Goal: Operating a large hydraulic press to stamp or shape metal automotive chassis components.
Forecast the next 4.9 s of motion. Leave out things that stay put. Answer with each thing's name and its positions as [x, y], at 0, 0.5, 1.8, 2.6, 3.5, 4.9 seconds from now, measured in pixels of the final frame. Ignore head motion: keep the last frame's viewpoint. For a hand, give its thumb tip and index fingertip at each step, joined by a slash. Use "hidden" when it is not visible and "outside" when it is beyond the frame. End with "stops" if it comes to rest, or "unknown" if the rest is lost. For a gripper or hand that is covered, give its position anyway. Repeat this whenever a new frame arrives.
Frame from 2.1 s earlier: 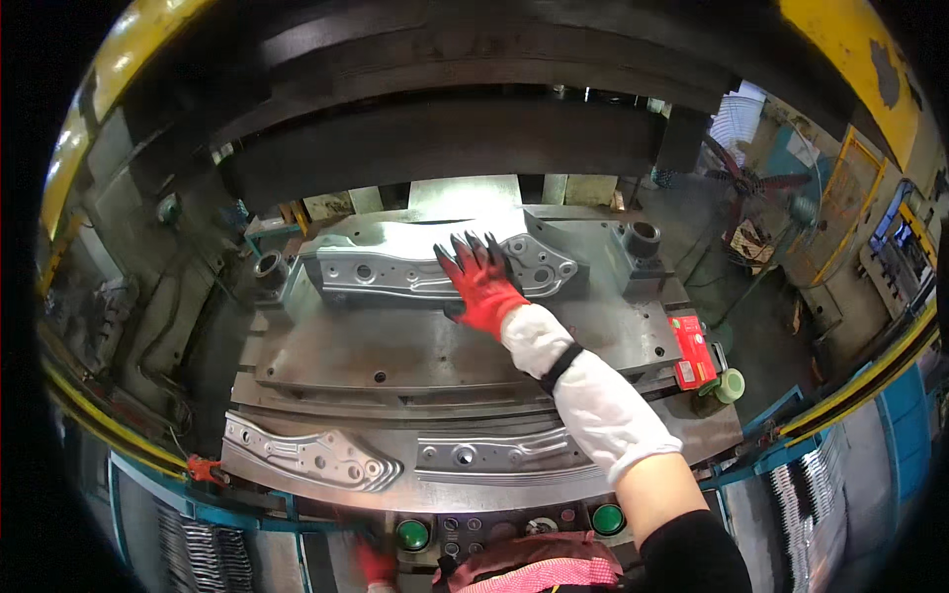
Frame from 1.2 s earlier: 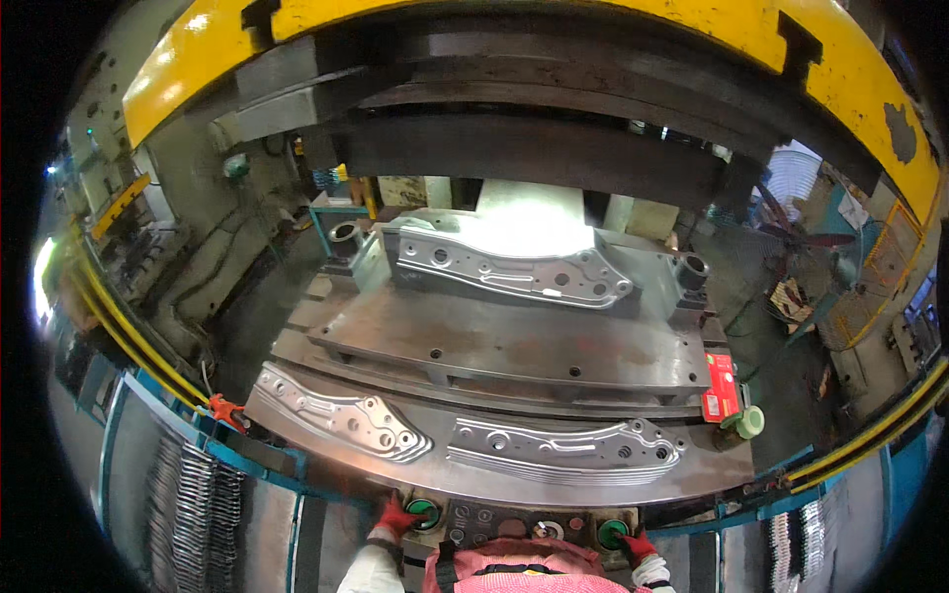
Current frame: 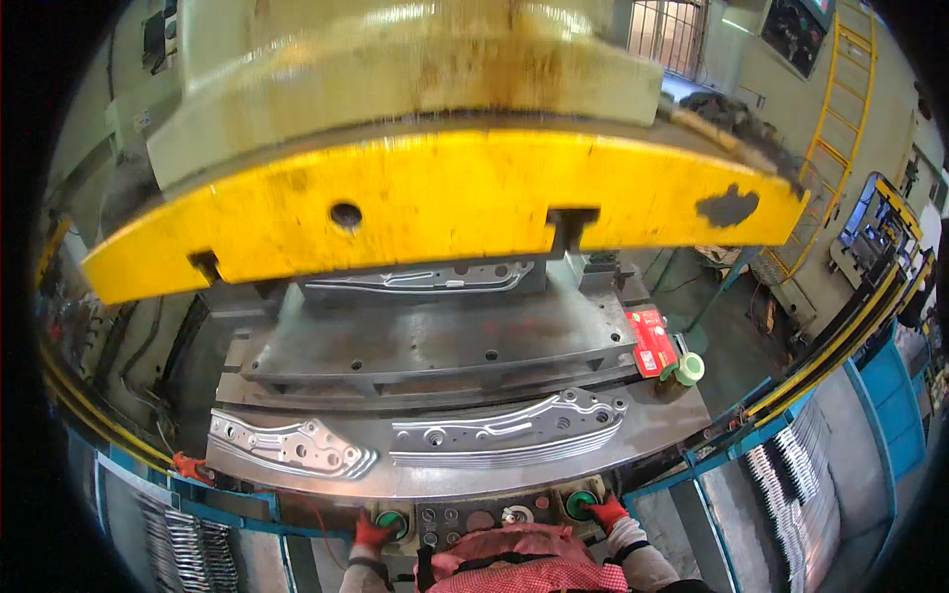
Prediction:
stamped silver metal bracket: [420, 277] [420, 277] [276, 428] [284, 431] stops
stamped silver metal bracket: [507, 427] [507, 427] [507, 427] [512, 427] [417, 272] [422, 273]
left hand: [397, 525]/[361, 507] [376, 442]/[366, 403] [266, 412]/[274, 402] [316, 478]/[299, 451] [365, 541]/[343, 523] [405, 530]/[366, 507]
right hand: [582, 507]/[600, 489] [606, 436]/[642, 397] [527, 445]/[531, 400] [540, 455]/[514, 402] [432, 306]/[411, 249] [587, 510]/[613, 494]

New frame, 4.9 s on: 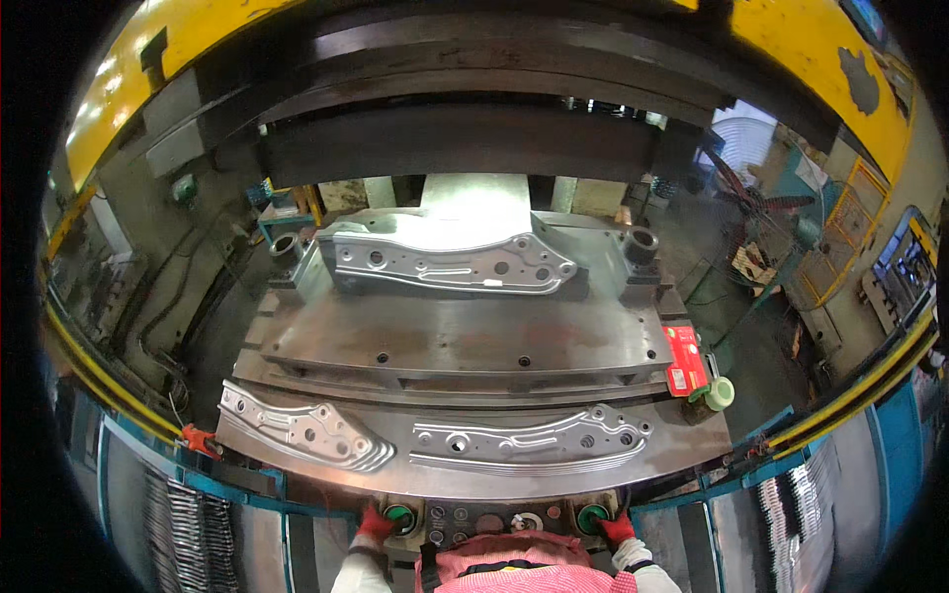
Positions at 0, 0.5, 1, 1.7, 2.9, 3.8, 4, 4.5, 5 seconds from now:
stamped silver metal bracket: [452, 267] [452, 267] [452, 267] [452, 267] [451, 264] [278, 416] [283, 419] [295, 420] [291, 420]
left hand: [409, 523]/[372, 495] [400, 518]/[368, 494] [404, 518]/[369, 493] [421, 333]/[411, 288] [467, 261]/[475, 237] [262, 399]/[274, 387] [271, 404]/[280, 391] [322, 442]/[296, 410] [338, 481]/[309, 456]
right hand: [594, 521]/[622, 507] [590, 522]/[620, 508] [591, 517]/[619, 503] [550, 456]/[567, 408] [529, 454]/[541, 414] [542, 454]/[549, 412] [544, 452]/[551, 412] [543, 459]/[550, 415] [553, 472]/[533, 417]

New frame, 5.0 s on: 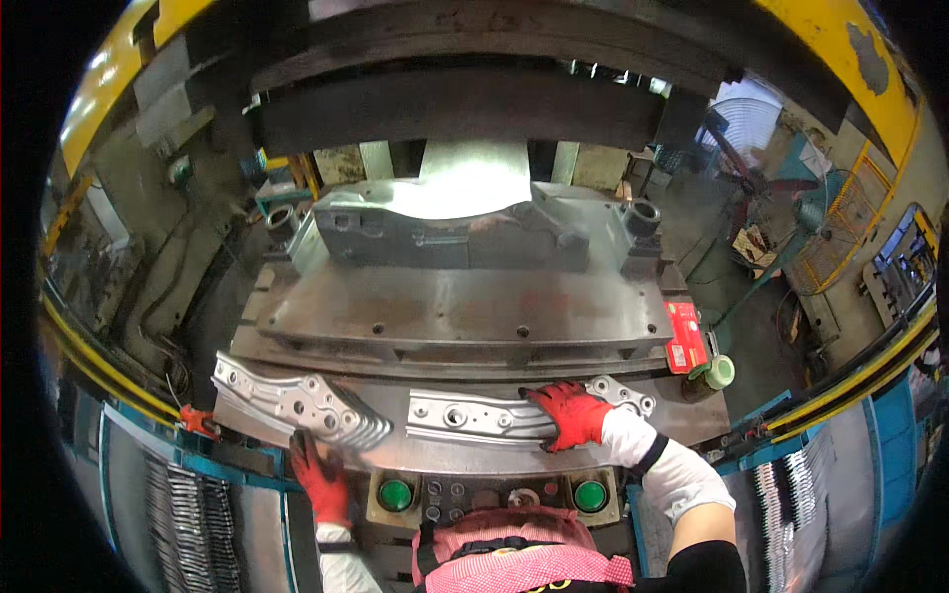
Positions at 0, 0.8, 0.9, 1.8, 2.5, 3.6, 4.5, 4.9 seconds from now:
stamped silver metal bracket: [531, 415] [456, 238] stops
left hand: [336, 458]/[306, 433] [333, 510]/[306, 494] [343, 508]/[319, 493] [401, 498]/[371, 478] [404, 499]/[366, 474] [404, 498]/[365, 470] [435, 281]/[429, 229] [456, 230]/[471, 211]
right hand: [551, 447]/[531, 391] [460, 273]/[441, 212] [459, 271]/[440, 211] [602, 493]/[620, 480] [591, 497]/[614, 480] [585, 497]/[614, 476] [527, 429]/[538, 389] [521, 431]/[533, 392]

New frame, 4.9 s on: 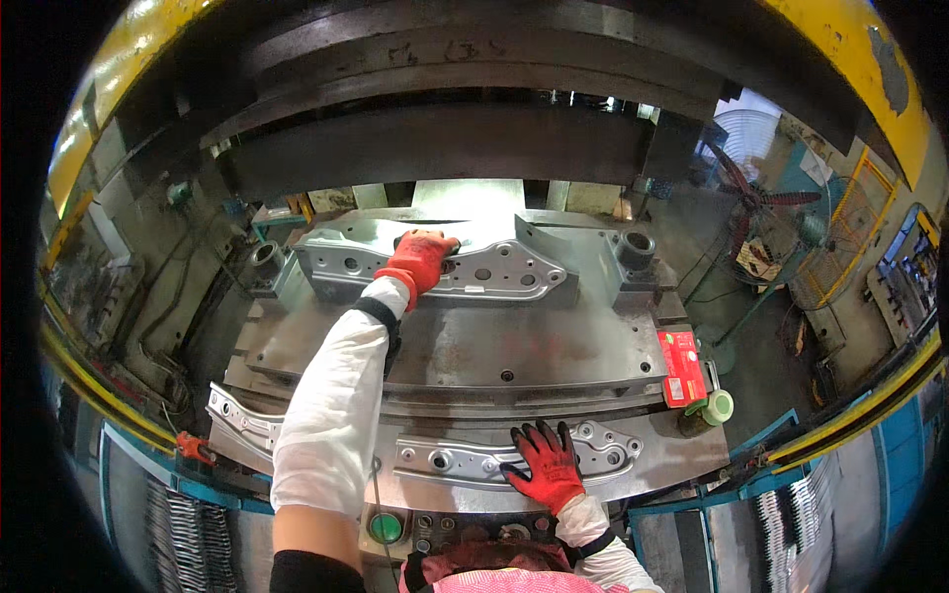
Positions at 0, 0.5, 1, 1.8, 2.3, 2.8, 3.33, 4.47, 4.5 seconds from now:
stamped silver metal bracket: [437, 273] [275, 393] [283, 427] [273, 427] stops
stamped silver metal bracket: [515, 460] [515, 460] [515, 460] [518, 458] [472, 302] [443, 271] stops
left hand: [439, 268]/[454, 248] [260, 380]/[273, 369] [273, 416]/[278, 397] [316, 492]/[295, 464] [311, 516]/[280, 492] [325, 541]/[303, 529] [386, 528]/[367, 511] [399, 528]/[363, 503] [399, 528]/[362, 504]
right hand: [508, 472]/[520, 433] [515, 473]/[524, 432] [520, 471]/[527, 431] [532, 491]/[510, 436] [487, 350]/[474, 281] [442, 306]/[422, 246] [618, 450]/[663, 421] [580, 537]/[614, 514] [580, 537]/[614, 514]

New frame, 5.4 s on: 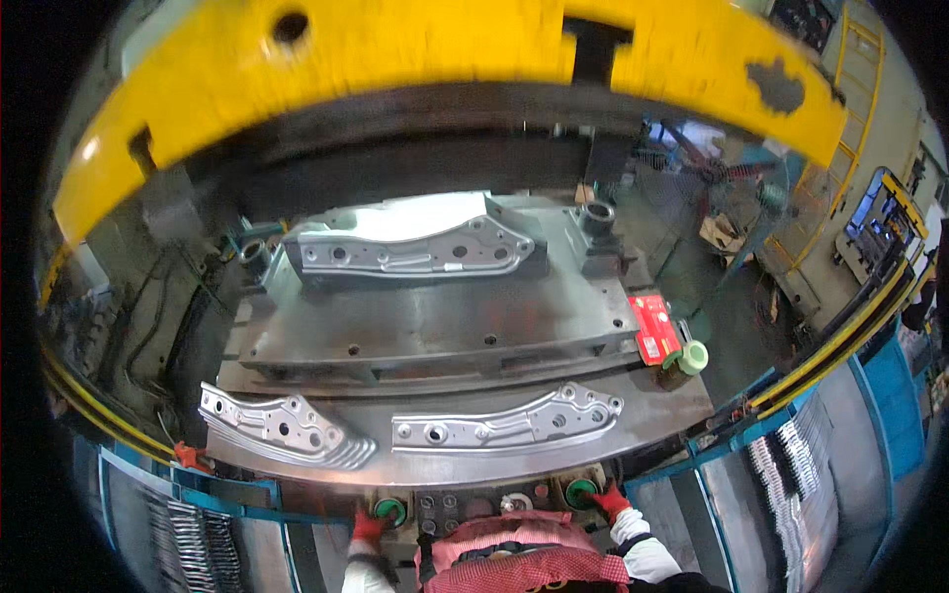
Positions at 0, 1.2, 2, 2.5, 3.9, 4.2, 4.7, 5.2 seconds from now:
stamped silver metal bracket: [415, 254] [371, 287] [273, 425] stops
stamped silver metal bracket: [507, 424] [507, 424] [507, 424] [500, 427] [410, 258] stops
left hand: [389, 519]/[353, 501] [379, 279]/[394, 263] [258, 405]/[263, 393] [280, 468]/[255, 439] [389, 523]/[364, 511] [392, 512]/[367, 500] [400, 520]/[366, 501] [398, 520]/[358, 499]
right hand: [584, 492]/[613, 475] [508, 460]/[504, 401] [515, 459]/[514, 400] [530, 457]/[506, 405] [488, 340]/[496, 286] [654, 440]/[688, 430] [588, 497]/[604, 482] [577, 500]/[606, 478]

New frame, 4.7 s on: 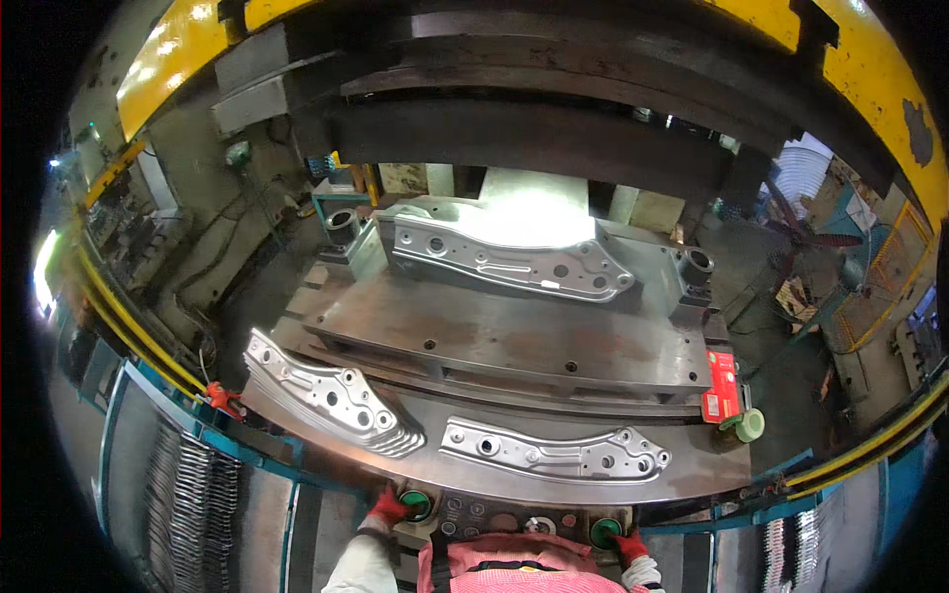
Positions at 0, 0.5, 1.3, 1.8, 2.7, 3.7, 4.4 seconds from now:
stamped silver metal bracket: [512, 264] [512, 264] [512, 264] [512, 264] [480, 291] [322, 379] [321, 384]
left hand: [421, 508]/[393, 480] [419, 508]/[385, 477] [416, 506]/[387, 473] [354, 400]/[321, 365] [465, 282]/[493, 264] [316, 377]/[319, 342] [342, 402]/[322, 363]
right hand: [607, 536]/[627, 526] [598, 537]/[632, 523] [600, 533]/[632, 520] [629, 484]/[671, 453] [545, 485]/[561, 430] stops

